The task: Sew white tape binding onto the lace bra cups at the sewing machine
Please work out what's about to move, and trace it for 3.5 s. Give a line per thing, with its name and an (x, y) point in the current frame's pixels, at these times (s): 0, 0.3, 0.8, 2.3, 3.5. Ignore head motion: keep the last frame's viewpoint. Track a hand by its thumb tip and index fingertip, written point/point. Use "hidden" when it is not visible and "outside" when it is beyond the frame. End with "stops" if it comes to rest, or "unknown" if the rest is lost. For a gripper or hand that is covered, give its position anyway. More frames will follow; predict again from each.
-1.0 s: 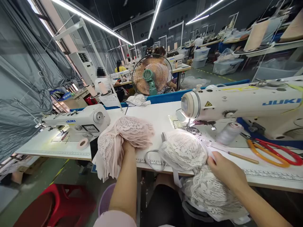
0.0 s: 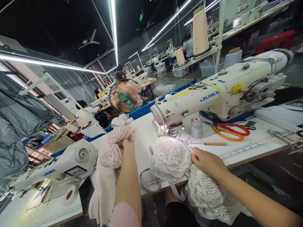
white lace bra: (182, 169) (182, 169) (170, 178) (152, 172) (152, 173)
right hand: (194, 154)/(196, 157) (195, 154)/(196, 157) (185, 177)/(185, 178) (154, 143)/(152, 145) (156, 152)/(153, 150)

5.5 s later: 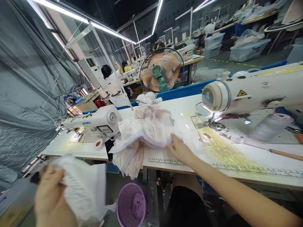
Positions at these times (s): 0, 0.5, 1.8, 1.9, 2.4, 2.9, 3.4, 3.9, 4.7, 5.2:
white lace bra: (83, 189) (149, 160) outside outside outside outside outside outside outside outside
left hand: (65, 159)/(67, 156) (141, 142)/(139, 139) (200, 221)/(203, 211) outside/(215, 223) outside (274, 226)/(253, 216) (246, 214)/(236, 210) (244, 213)/(236, 210) (255, 223)/(244, 218) outside
right hand: (167, 142)/(168, 131) (194, 137)/(191, 137) (196, 218)/(186, 199) outside/(198, 215) outside (293, 175)/(273, 162) (276, 119)/(281, 122) unknown

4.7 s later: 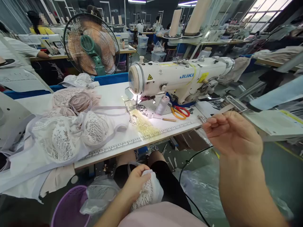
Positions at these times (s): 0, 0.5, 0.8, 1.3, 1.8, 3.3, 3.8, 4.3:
white lace bra: (146, 192) (150, 194) (148, 192) (148, 190) (147, 153) (143, 138) (140, 138) (140, 138)
left hand: (154, 174)/(150, 173) (161, 178)/(158, 178) (157, 177)/(155, 176) (151, 175)/(148, 173) (149, 133)/(145, 133) (144, 118)/(142, 120) (140, 118)/(137, 119) (140, 118)/(138, 120)
right hand: (224, 115)/(229, 121) (285, 90)/(301, 101) (249, 101)/(263, 115) (160, 167)/(153, 167) (155, 131)/(152, 134) (147, 115)/(149, 119) (148, 113)/(146, 115) (141, 117)/(140, 121)

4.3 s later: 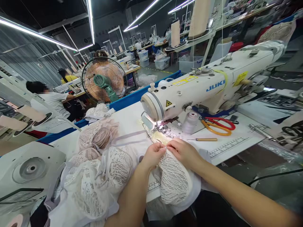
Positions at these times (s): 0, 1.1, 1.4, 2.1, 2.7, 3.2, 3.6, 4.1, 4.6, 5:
white lace bra: (176, 178) (183, 177) (184, 178) (182, 177) (180, 177) stops
left hand: (169, 149)/(166, 150) (166, 152)/(167, 151) (169, 150)/(167, 149) (175, 152)/(171, 152) (172, 150)/(171, 151) stops
right hand: (169, 146)/(169, 150) (180, 166)/(175, 165) (180, 166)/(176, 168) (182, 144)/(181, 147) (180, 156)/(179, 160) (179, 155)/(179, 160) (179, 155)/(179, 160) (179, 155)/(179, 160) stops

